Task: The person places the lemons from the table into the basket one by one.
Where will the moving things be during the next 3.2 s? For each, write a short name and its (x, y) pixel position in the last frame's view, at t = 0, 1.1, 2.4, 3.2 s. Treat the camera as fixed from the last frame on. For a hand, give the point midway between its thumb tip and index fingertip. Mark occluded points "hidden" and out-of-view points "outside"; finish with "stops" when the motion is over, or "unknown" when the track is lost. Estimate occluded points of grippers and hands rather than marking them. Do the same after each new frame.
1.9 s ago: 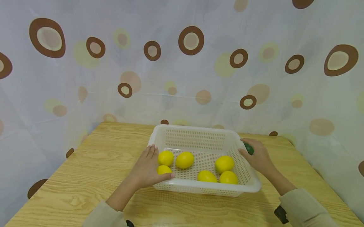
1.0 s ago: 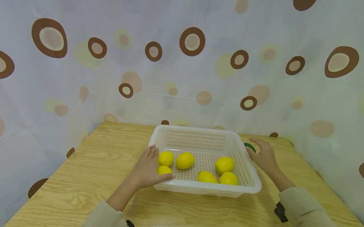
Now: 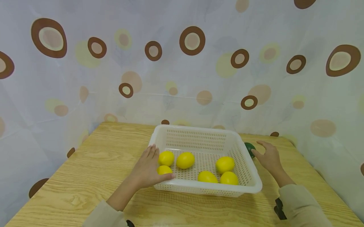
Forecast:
right hand: (256, 144) (253, 146) (251, 146) (248, 148)

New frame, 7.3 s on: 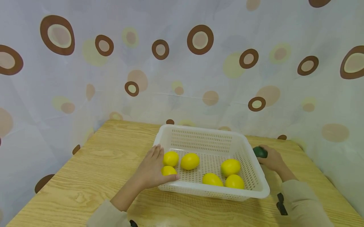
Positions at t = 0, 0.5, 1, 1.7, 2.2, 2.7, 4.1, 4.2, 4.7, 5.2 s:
dark green lemon: (260, 153) (262, 150) (265, 148) (267, 145) (265, 143) (264, 142) (262, 142) (262, 142) (261, 141) (258, 140)
right hand: (259, 150) (261, 148) (264, 145) (265, 142) (262, 140) (261, 140) (260, 139) (260, 139) (259, 138) (255, 138)

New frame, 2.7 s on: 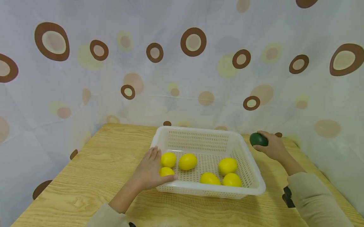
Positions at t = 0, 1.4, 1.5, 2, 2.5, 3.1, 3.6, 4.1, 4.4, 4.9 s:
dark green lemon: (259, 140) (257, 140) (257, 140) (256, 139) (253, 138) (248, 138) (241, 139) (236, 142) (233, 147) (217, 157)
right hand: (256, 138) (255, 137) (255, 137) (254, 137) (251, 136) (246, 136) (239, 137) (237, 140) (233, 144) (235, 143)

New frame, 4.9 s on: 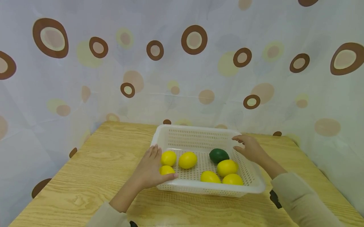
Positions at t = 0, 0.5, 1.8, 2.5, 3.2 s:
right hand: (235, 142) (242, 142) (258, 150) (265, 156) (267, 161)

